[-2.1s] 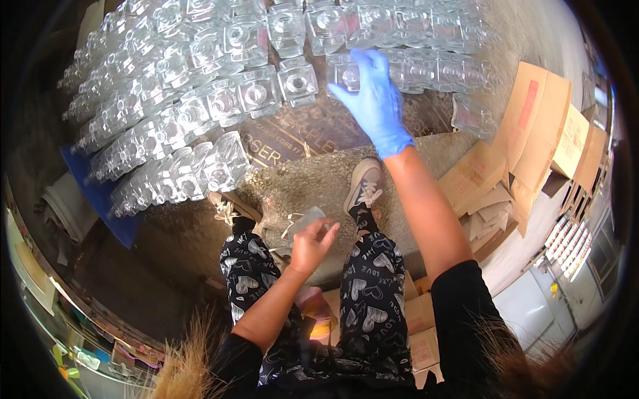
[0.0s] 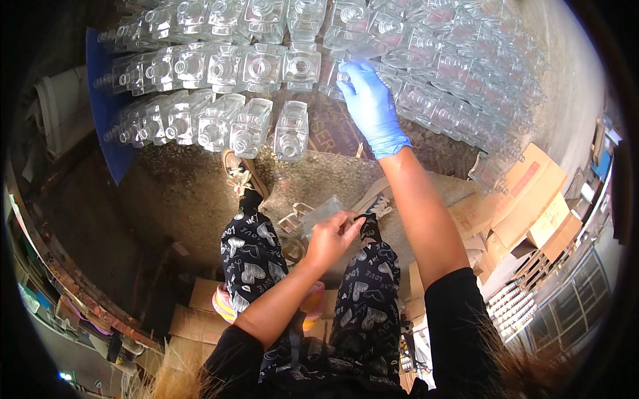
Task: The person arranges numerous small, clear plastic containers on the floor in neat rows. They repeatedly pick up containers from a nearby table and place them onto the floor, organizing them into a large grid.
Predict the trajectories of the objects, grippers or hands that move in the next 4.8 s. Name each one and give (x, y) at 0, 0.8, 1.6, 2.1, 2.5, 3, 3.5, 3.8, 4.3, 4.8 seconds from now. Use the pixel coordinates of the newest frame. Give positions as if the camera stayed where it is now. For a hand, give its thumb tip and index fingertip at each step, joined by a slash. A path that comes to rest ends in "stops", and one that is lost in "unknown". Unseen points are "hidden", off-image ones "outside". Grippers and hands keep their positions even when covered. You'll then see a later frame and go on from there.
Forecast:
clear square glass bottle: (324, 216) (317, 216) (386, 143) (387, 155) (387, 155) (376, 154) (355, 143) (322, 132) (333, 142) (333, 142)
clear square glass bottle: (336, 77) (332, 67) (327, 61) (327, 61) (327, 61) (327, 61) (327, 61) (327, 61) hidden hidden
left hand: (360, 223)/(355, 217) (358, 218)/(351, 209) (414, 156)/(409, 153) (350, 244)/(346, 231) (348, 236)/(343, 221) (344, 234)/(340, 218) (345, 235)/(342, 221) (347, 234)/(343, 220) (256, 286)/(253, 270) (203, 344)/(204, 341)
right hand: (340, 85)/(343, 69) (309, 74)/(309, 58) (390, 172)/(401, 153) (300, 162)/(303, 128) (287, 148)/(281, 132) (366, 170)/(380, 132) (356, 167)/(359, 152) (321, 154)/(319, 139) (401, 239)/(411, 220) (187, 258)/(184, 227)

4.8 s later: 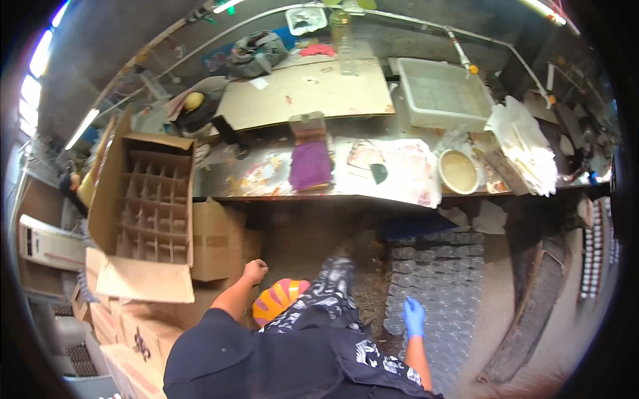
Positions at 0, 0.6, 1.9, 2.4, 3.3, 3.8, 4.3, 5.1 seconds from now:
clear square glass bottle: (452, 142) (460, 145) (404, 365) (395, 392) (398, 387) (398, 386) (398, 386) hidden
clear square glass bottle: (309, 128) (309, 128) (399, 250) (399, 365) (399, 377) (402, 379) (399, 379) hidden
left hand: (266, 269)/(264, 266) (280, 108)/(283, 105) (407, 249)/(414, 242) (398, 373)/(403, 373) (392, 382)/(397, 383) (396, 382)/(400, 383) (385, 370)/(399, 369) (385, 389)/(386, 386)
right hand: (405, 303)/(408, 297) (467, 129)/(476, 122) (406, 375)/(410, 374) outside (393, 393)/(401, 395) (360, 391)/(367, 393) (336, 392)/(337, 393) outside

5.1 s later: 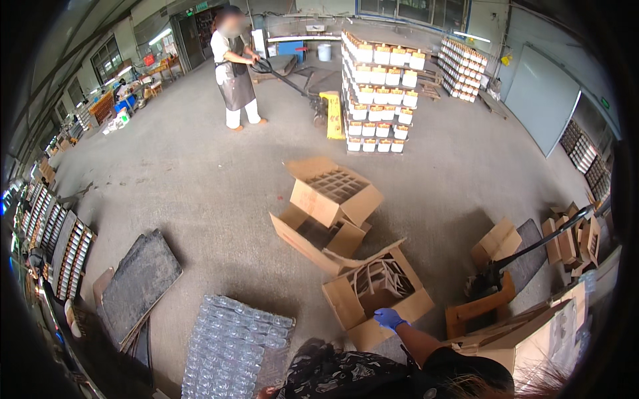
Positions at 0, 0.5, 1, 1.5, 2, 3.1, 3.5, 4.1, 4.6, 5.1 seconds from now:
worn black board with gray patches: (140, 284) (140, 284) (140, 284) (140, 284) (140, 284) (177, 279) (168, 254) (151, 245) stops
large dark rectangular board: hidden hidden (129, 233) (129, 233) (129, 233) (129, 233) (129, 233) (156, 256) (140, 253) (155, 245)
left hand: (277, 377)/(277, 378) (261, 351)/(260, 353) (229, 283)/(230, 286) (223, 295)/(224, 300) (237, 291)/(240, 297) (199, 299)/(207, 310) (189, 254)/(199, 261) (192, 277)/(198, 279) (169, 277)/(174, 281) (191, 267)/(198, 269)
right hand: (373, 318)/(374, 316) (375, 309)/(378, 308) (336, 233)/(337, 236) (310, 200)/(310, 198) (214, 206)/(213, 207) (202, 258)/(209, 257) (194, 239)/(200, 248) (187, 257)/(194, 261) (179, 260)/(182, 266) (180, 214)/(178, 210)

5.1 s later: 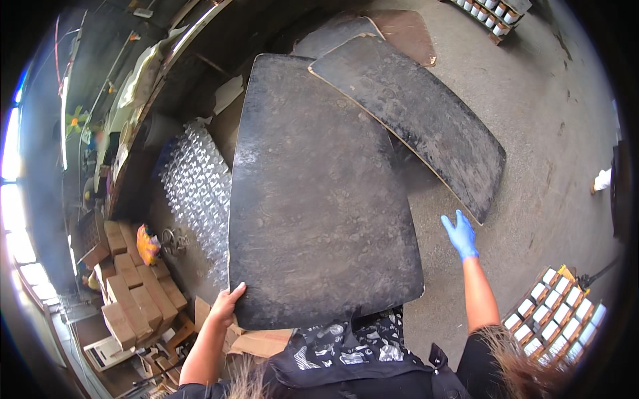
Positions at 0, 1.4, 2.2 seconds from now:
large dark rectangular board: (319, 195) (154, 307) (178, 271)
left hand: (243, 285)/(250, 289) (171, 330)/(180, 334) (173, 331)/(183, 334)
right hand: (444, 219)/(460, 211) (290, 264)/(310, 284) (230, 250)/(245, 263)

